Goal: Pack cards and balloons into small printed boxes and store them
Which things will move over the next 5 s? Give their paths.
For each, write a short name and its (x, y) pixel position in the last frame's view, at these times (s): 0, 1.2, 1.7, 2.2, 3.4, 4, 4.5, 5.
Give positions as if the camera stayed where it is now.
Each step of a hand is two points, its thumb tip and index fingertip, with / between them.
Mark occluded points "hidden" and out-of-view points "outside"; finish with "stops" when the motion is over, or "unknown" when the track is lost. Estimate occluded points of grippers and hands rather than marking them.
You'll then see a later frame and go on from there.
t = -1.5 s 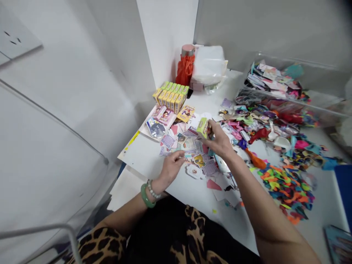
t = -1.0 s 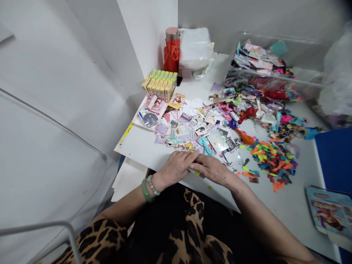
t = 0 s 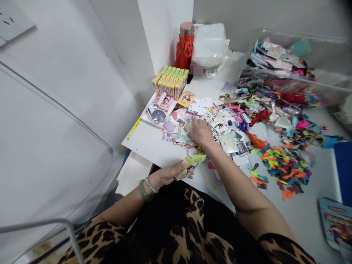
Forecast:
small green printed box: (190, 166) (207, 172) (208, 180) (197, 172) (202, 174) (203, 172) (200, 170) (207, 175)
teal balloon: (213, 147) (213, 147) (213, 147) (213, 147) (213, 147) (213, 147) (227, 151) (209, 171)
pale printed card: (189, 128) (226, 173) hidden hidden hidden hidden hidden hidden
white card: hidden hidden hidden (224, 163) (241, 165) hidden hidden hidden
left hand: (186, 166)/(196, 169) (210, 178)/(207, 170) (210, 183)/(207, 176) (200, 175)/(197, 168) (206, 177)/(202, 171) (203, 176)/(202, 168) (201, 174)/(199, 167) (209, 185)/(210, 178)
right hand: (189, 133)/(191, 120) (239, 169)/(229, 167) (229, 179)/(220, 175) (226, 173)/(221, 175) (245, 166)/(245, 161) (224, 159)/(219, 157) (231, 157)/(228, 157) (221, 178)/(215, 184)

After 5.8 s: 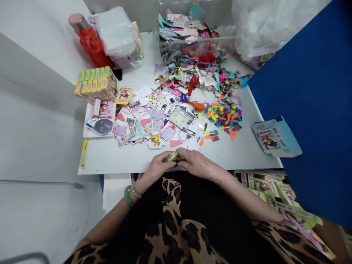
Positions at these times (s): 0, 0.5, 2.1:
small green printed box: (173, 156) (186, 154) (179, 170)
left hand: (178, 163)/(177, 156) (186, 158)/(184, 151) (180, 163)/(181, 168)
right hand: (179, 163)/(174, 162) (212, 135)/(210, 133) (182, 164)/(181, 163)

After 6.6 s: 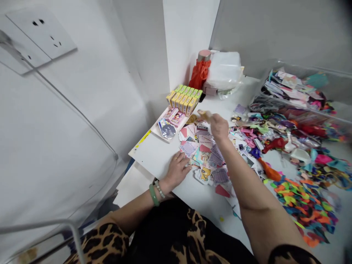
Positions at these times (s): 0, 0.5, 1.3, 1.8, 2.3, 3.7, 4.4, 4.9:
small yellow printed box: hidden (190, 164) (193, 155) (198, 159) (196, 159) (214, 209) (220, 189) (232, 211)
purple card: hidden hidden hidden hidden hidden (251, 177) (252, 201) (246, 211)
pile of cards and stickers: (207, 153) (210, 155) (217, 166) (221, 166) (219, 168) (240, 166) stops
left hand: (190, 167)/(190, 161) (195, 170)/(192, 164) (193, 158)/(188, 157) (200, 163)/(195, 162) (198, 164)/(192, 161) (220, 213)/(218, 205) (227, 194)/(220, 184) (237, 218)/(232, 210)

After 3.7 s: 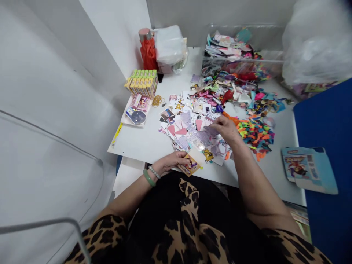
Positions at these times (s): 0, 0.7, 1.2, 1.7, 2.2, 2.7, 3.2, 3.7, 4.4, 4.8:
small yellow printed box: (189, 164) (189, 147) (201, 158) (209, 161) (201, 159) (200, 158) (208, 158) (208, 154) stops
purple card: (212, 130) (214, 146) (208, 152) (216, 156) (207, 151) hidden hidden hidden hidden hidden
small pale sticker card: hidden hidden hidden hidden hidden hidden hidden (220, 141) (212, 145) hidden
left hand: (192, 163)/(194, 161) (193, 147)/(190, 144) (204, 160)/(202, 159) (210, 164)/(209, 162) (204, 160)/(203, 158) (203, 158)/(201, 156) (210, 157)/(207, 155) (208, 157)/(206, 155) (209, 157)/(208, 154) (212, 158)/(210, 154)
right hand: (211, 126)/(215, 127) (215, 139)/(219, 141) (215, 149)/(212, 152) (222, 153)/(217, 154) (214, 153)/(210, 156) (236, 140)/(230, 138) (229, 143)/(230, 145) (220, 141)/(217, 139) (218, 148)/(214, 151) (217, 153)/(210, 156)

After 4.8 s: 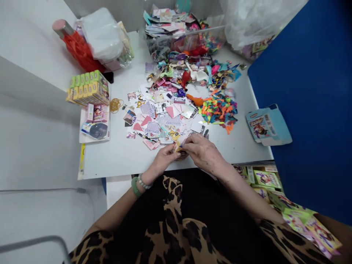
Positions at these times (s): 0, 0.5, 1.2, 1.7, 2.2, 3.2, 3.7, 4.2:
small yellow printed box: (181, 150) (188, 147) (183, 150) (184, 149) (179, 151) (181, 173) (182, 173) (179, 171)
small orange balloons: (229, 128) (229, 127) (210, 136) (191, 145) hidden hidden hidden hidden
left hand: (183, 154)/(183, 148) (186, 151)/(185, 146) (188, 154)/(186, 150) (182, 154)/(182, 148) (180, 155)/(180, 149) (179, 160)/(184, 163) (180, 163)/(181, 165) (177, 160)/(182, 161)
right hand: (187, 147)/(181, 151) (219, 124)/(222, 124) (190, 145)/(185, 149) (192, 135)/(187, 136) (182, 141)/(180, 145) (184, 166)/(185, 164) (188, 166)/(186, 162) (181, 162)/(182, 161)

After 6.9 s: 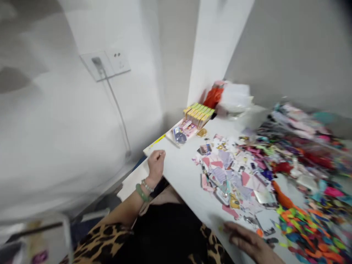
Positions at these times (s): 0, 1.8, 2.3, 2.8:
flat white cardboard sheet: hidden hidden (143, 191) (130, 195)

